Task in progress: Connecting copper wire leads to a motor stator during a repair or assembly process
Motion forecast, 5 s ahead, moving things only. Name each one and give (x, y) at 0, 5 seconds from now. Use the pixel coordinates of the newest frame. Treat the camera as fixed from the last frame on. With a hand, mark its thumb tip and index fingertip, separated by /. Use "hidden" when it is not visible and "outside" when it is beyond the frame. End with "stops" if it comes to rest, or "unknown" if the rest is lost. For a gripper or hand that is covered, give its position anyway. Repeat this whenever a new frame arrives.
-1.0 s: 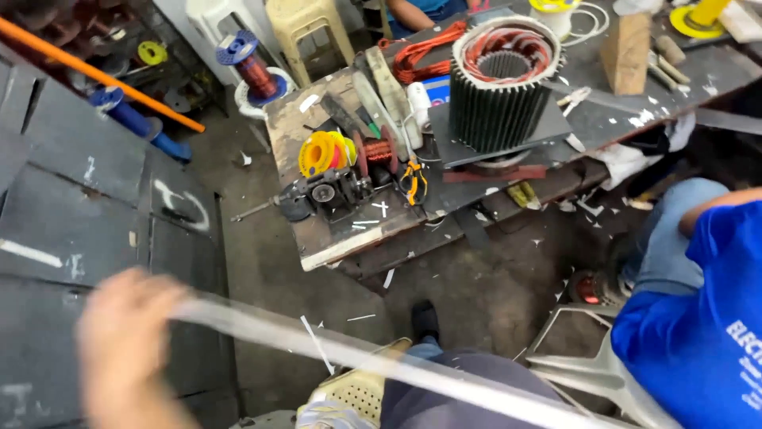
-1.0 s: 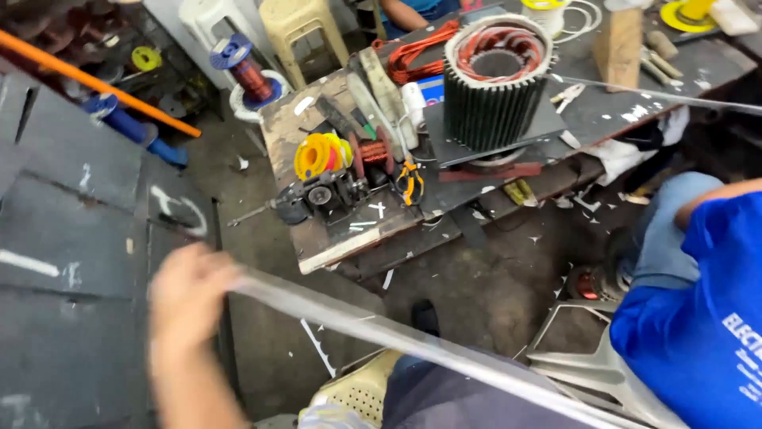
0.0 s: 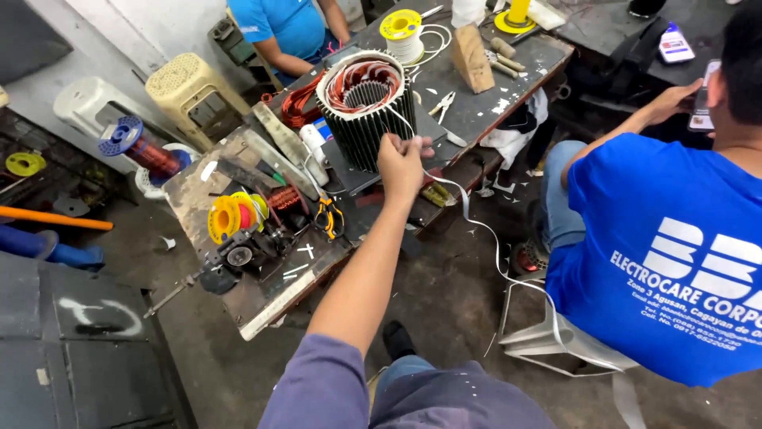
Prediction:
white binding tape: (482, 229) (600, 336)
left hand: (416, 140)/(406, 147) (431, 298)/(407, 283)

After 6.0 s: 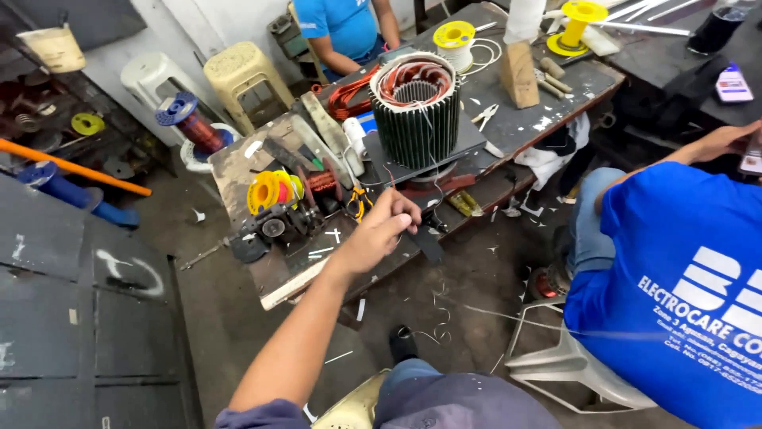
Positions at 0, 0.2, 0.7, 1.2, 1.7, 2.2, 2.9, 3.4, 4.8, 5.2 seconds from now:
white binding tape: (524, 321) (517, 311) (498, 285) (466, 291) (491, 298) (474, 310) (486, 298) (489, 281) (483, 234) (480, 251)
folded copper wire needle: (411, 226) (436, 243) (454, 247) (477, 219) (455, 254) (458, 258) (462, 253) (468, 243) (512, 216) (533, 210)
left hand: (409, 215)/(401, 212) (428, 235)/(441, 231) (440, 256)/(452, 255) (462, 254)/(458, 242) (450, 264)/(450, 252) (452, 264)/(451, 255) (454, 259)/(455, 252) (462, 250)/(461, 244) (465, 231)/(465, 229) (443, 285)/(449, 281)
right hand: (689, 262)/(677, 264) (535, 231)/(528, 231) (483, 217)/(482, 222) (465, 231)/(464, 231) (484, 235)/(467, 212) (467, 254)/(463, 254) (470, 243)/(465, 247) (477, 235)/(473, 239) (517, 221)/(512, 214) (526, 211)/(526, 204)

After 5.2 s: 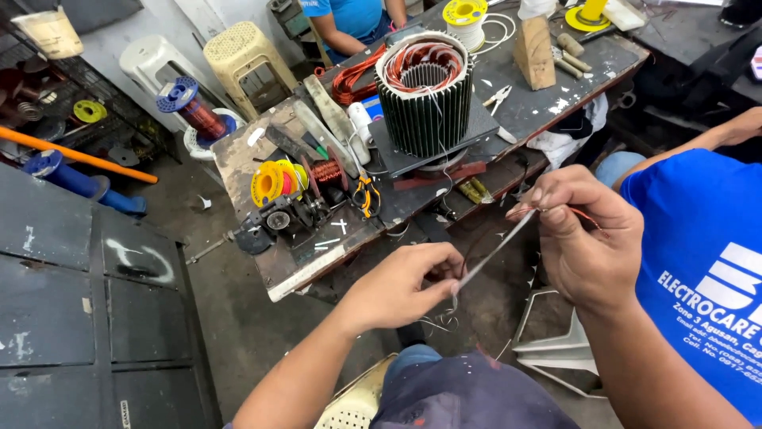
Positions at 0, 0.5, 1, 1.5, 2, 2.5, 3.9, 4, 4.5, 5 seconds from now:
white binding tape: (494, 251) (509, 283) (509, 256) (529, 268) (538, 259) (511, 248) (511, 236) (509, 236) (532, 223) (524, 194)
folded copper wire needle: (554, 210) (515, 195) (510, 207) (536, 230) (484, 219) (503, 205) (497, 221) (496, 220) (498, 223) (481, 207)
left hand: (454, 285)/(460, 280) (484, 395)/(495, 369) (510, 225)/(500, 198) (526, 235)/(519, 239) (487, 213)/(487, 213) (485, 207)/(490, 205) (490, 217)/(500, 224) (488, 217)/(495, 224) (491, 226)/(489, 221) (460, 211)/(462, 213)
right hand: (546, 211)/(546, 203) (523, 193)/(523, 198) (543, 201)/(539, 203) (548, 202)/(544, 207) (623, 324)/(630, 288) (558, 233)/(562, 200) (503, 216)/(504, 216) (502, 218)/(504, 212) (530, 206)/(528, 214) (553, 180)/(553, 180)

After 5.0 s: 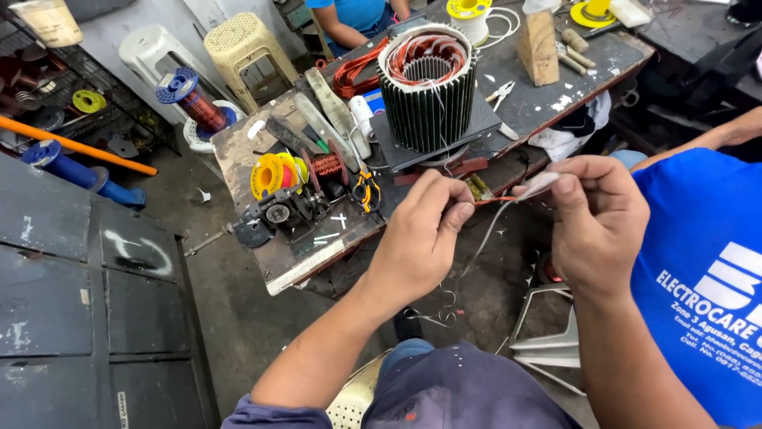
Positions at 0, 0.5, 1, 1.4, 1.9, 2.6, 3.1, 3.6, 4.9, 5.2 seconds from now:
white binding tape: (530, 188) (493, 189) (505, 159) (496, 164) (504, 192) (487, 191) (441, 110) (464, 70) (468, 56) (479, 67)
folded copper wire needle: (486, 201) (464, 192) (469, 172) (456, 153) (449, 178) (455, 180) (432, 65) (467, 19) (453, 10) (437, 17)
left hand: (464, 204)/(466, 206) (451, 193)/(455, 198) (458, 171)/(475, 169) (436, 161)/(452, 167) (426, 177)/(430, 186) (427, 178)/(431, 171) (409, 57)/(406, 58) (373, 60)/(387, 45) (404, 30)/(407, 26) (404, 25)/(403, 21)
right hand: (560, 175)/(559, 174) (609, 127)/(645, 129) (497, 182)/(483, 176) (517, 183)/(505, 178) (542, 192)/(532, 192) (488, 191)/(484, 197) (467, 71)/(485, 90) (496, 17)/(504, 36) (469, 27)/(476, 12) (474, 6)/(482, 21)

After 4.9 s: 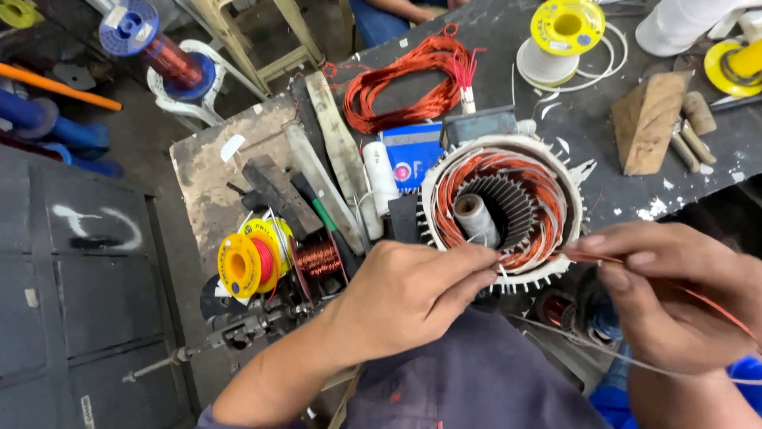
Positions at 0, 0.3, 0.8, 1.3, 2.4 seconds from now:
white binding tape: (595, 347) (604, 348) (577, 372) (567, 360) (620, 323)
folded copper wire needle: (595, 256) (553, 237) (532, 250) (552, 233) (622, 249)
finned motor stator with copper windings: (500, 212) (500, 212) (500, 212) (502, 211) (513, 232)
white thread spool: (475, 219) (475, 219) (475, 219) (475, 219) (486, 247)
left hand: (490, 278)/(495, 260) (493, 268)/(491, 256) (449, 280)/(459, 262) (420, 192)/(424, 165) (399, 291)/(403, 275)
right hand: (606, 263)/(636, 263) (627, 222)/(631, 247) (654, 248)/(630, 241) (615, 239)/(640, 254) (702, 269)/(677, 252)

